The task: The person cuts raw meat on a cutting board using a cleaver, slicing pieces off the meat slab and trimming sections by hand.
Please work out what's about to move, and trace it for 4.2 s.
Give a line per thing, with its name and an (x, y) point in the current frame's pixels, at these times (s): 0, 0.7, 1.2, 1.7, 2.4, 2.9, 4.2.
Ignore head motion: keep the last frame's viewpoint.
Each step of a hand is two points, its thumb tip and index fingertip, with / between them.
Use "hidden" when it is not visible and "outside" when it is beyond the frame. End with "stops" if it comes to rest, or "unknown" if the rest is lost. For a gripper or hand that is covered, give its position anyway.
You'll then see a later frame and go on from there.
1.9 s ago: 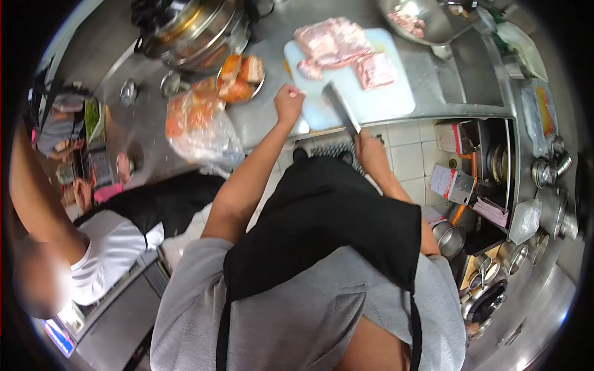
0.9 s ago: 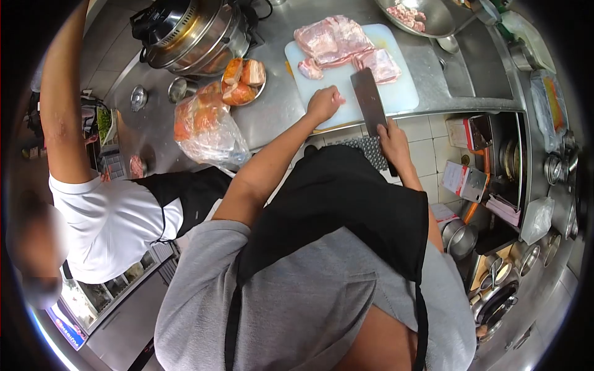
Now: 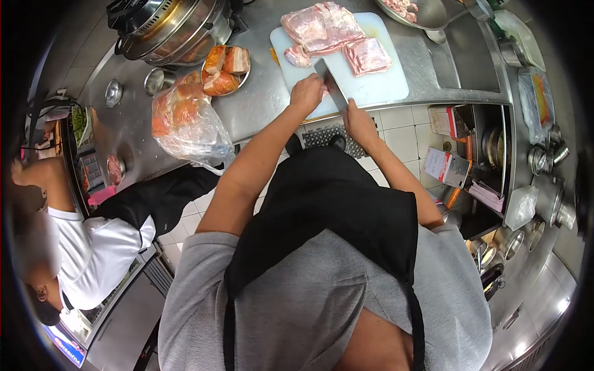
steel cleaver with dark handle: (335, 91) (330, 91) (338, 92) (327, 92) (324, 95) (340, 101) (359, 126)
left hand: (323, 88)/(321, 85) (322, 93)/(320, 93) (319, 92)/(314, 91) (316, 93)/(316, 92) (317, 97)/(314, 97) (311, 97)/(309, 91) (333, 101)/(336, 89)
right hand: (347, 111)/(350, 105) (342, 112)/(345, 107) (354, 110)/(357, 104) (344, 111)/(346, 101) (338, 114)/(341, 106) (355, 117)/(359, 109) (360, 139)/(361, 141)

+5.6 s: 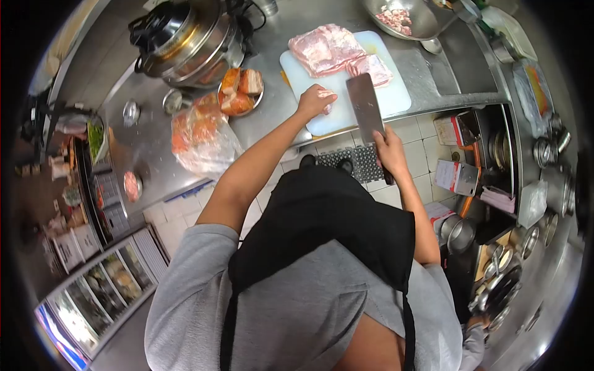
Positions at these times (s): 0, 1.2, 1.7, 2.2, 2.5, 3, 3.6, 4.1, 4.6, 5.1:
steel cleaver with dark handle: (368, 115) (341, 116) (357, 132) (372, 138) (364, 125) (355, 116) (359, 109) (352, 115) (350, 115) (356, 114)
fatty chunk of raw pork: (326, 100) (325, 110) (310, 85) stops
small strip of raw pork: hidden hidden hidden (344, 109) (341, 104) (341, 105) (336, 99) (338, 105) (338, 102) (335, 96)
left hand: (336, 97)/(325, 93) (322, 111)/(320, 106) (305, 82)/(306, 78) (339, 107)/(340, 101) (338, 103)/(341, 96) (338, 96)/(339, 96) (336, 97)/(336, 92) (336, 100)/(337, 97) (336, 96)/(336, 93) (333, 100)/(333, 94)
right hand: (375, 132)/(376, 132) (356, 134)/(358, 130) (366, 145)/(365, 147) (376, 152)/(376, 155) (369, 139)/(374, 139) (360, 132)/(366, 128) (366, 126)/(372, 124) (361, 138)/(365, 135) (355, 132)/(360, 130) (363, 132)/(369, 127)

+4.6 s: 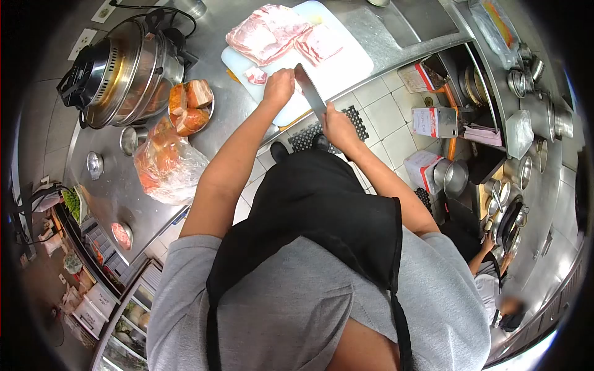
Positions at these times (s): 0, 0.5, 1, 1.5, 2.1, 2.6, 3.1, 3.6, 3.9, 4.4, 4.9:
steel cleaver with dark handle: (312, 96) (319, 92) (302, 73) (305, 77) (312, 70) (314, 86) (316, 101) (335, 98) (376, 109) (413, 100) (367, 90)
fatty chunk of raw pork: (255, 76) (255, 76) (255, 76) (255, 76) (255, 76) (255, 76) (255, 76) (255, 76) (255, 76) (255, 76) (270, 81)
small strip of raw pork: (296, 85) (290, 79) (300, 79) (299, 78) (294, 78) (283, 82) (287, 81) (301, 78) (310, 67) hidden hidden
left hand: (291, 79)/(291, 76) (289, 84)/(287, 78) (297, 82)/(299, 80) (297, 81)/(297, 81) (281, 86)/(277, 77) (285, 85)/(282, 77) (285, 83)/(285, 73) (282, 56)/(293, 65) (313, 81)/(311, 67) outside (275, 77)/(264, 77)
right hand: (323, 112)/(328, 108) (331, 110)/(336, 102) (320, 102)/(321, 96) (317, 99)/(321, 96) (323, 102)/(330, 98) (327, 105)/(334, 102) (326, 116)/(329, 117) (344, 112)/(341, 111) (383, 124)/(384, 131) (415, 115)/(412, 117) (376, 107)/(374, 107)

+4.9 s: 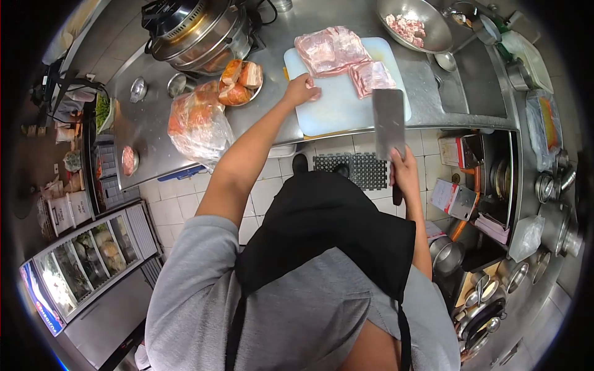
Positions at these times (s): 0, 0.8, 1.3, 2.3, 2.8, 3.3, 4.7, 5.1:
steel cleaver with dark handle: (390, 132) (335, 105) (340, 120) (331, 111) (340, 112) (321, 98) (333, 116) (329, 109)
fatty chunk of raw pork: (314, 92) (331, 108) (329, 109) (327, 109) (317, 109) (321, 108) (319, 108) (309, 102)
left hand: (320, 91)/(311, 87) (325, 110)/(328, 107) (326, 104)/(325, 104) (322, 111)/(323, 109) (316, 107)/(316, 104) (316, 108)/(318, 107) (316, 107)/(315, 108) (309, 106)/(308, 101)
right hand: (391, 149)/(391, 149) (347, 128)/(350, 119) (352, 136)/(356, 131) (343, 135)/(346, 128) (351, 129)/(357, 123) (335, 123)/(337, 113) (341, 137)/(347, 130) (340, 129)/(346, 125)

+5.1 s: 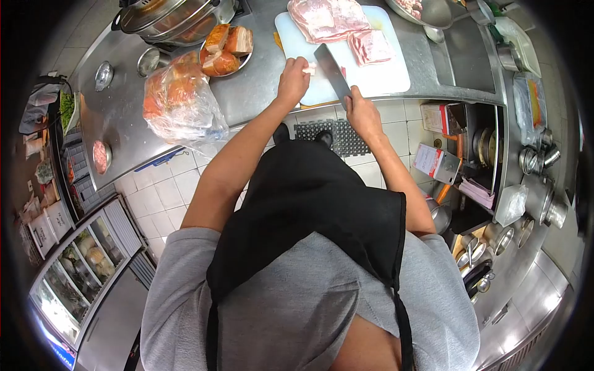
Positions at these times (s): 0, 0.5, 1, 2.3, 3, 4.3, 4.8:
steel cleaver with dark handle: (335, 77) (327, 80) (333, 89) (341, 88) (367, 87) (333, 88) (330, 88)
fatty chunk of raw pork: (309, 70) (311, 70) (311, 70) (318, 76) (326, 68) (312, 74) (311, 72)
left hand: (309, 74)/(308, 68) (310, 70)/(309, 66) (310, 73)/(309, 70) (311, 76)/(311, 73) (319, 65)/(314, 62) (304, 72)/(304, 70) (312, 74)/(310, 72)
right hand: (347, 99)/(353, 94) (342, 102)/(345, 97) (344, 107)/(350, 99) (349, 103)/(354, 101) (369, 99)/(368, 103) (346, 108)/(351, 105) (342, 106)/(346, 104)

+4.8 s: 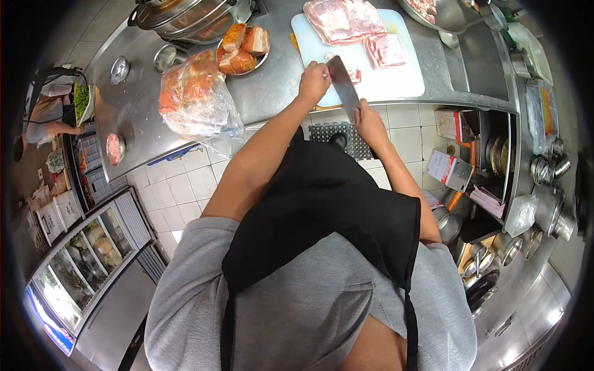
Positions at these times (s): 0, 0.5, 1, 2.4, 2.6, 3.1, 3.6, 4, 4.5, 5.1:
steel cleaver with dark handle: (345, 90) (362, 94) (384, 107) (485, 75) (442, 75) (400, 85) (375, 85) (373, 68) (362, 70) (362, 68)
smaller square slab of raw pork: (385, 51) (385, 51) (385, 51) (385, 51) (390, 51) (356, 60) (334, 69) (337, 75) (347, 80) (348, 79)
fatty chunk of raw pork: (327, 73) (349, 79) (343, 69) hidden hidden hidden hidden hidden hidden hidden
left hand: (328, 76)/(326, 74) (349, 78)/(347, 74) (342, 65)/(339, 54) (401, 31)/(385, 26) (390, 48)/(362, 33) (354, 53)/(346, 56) (327, 67)/(308, 74) (330, 64)/(318, 61) (336, 64)/(334, 61) (336, 66)/(334, 60)
right hand: (356, 109)/(361, 106) (369, 112)/(374, 112) (384, 119)/(386, 123) (486, 87)/(483, 88) (449, 87)/(447, 88) (407, 97)/(405, 98) (384, 97)/(388, 100) (389, 82)/(393, 81) (378, 77)/(380, 73) (377, 78)/(380, 74)

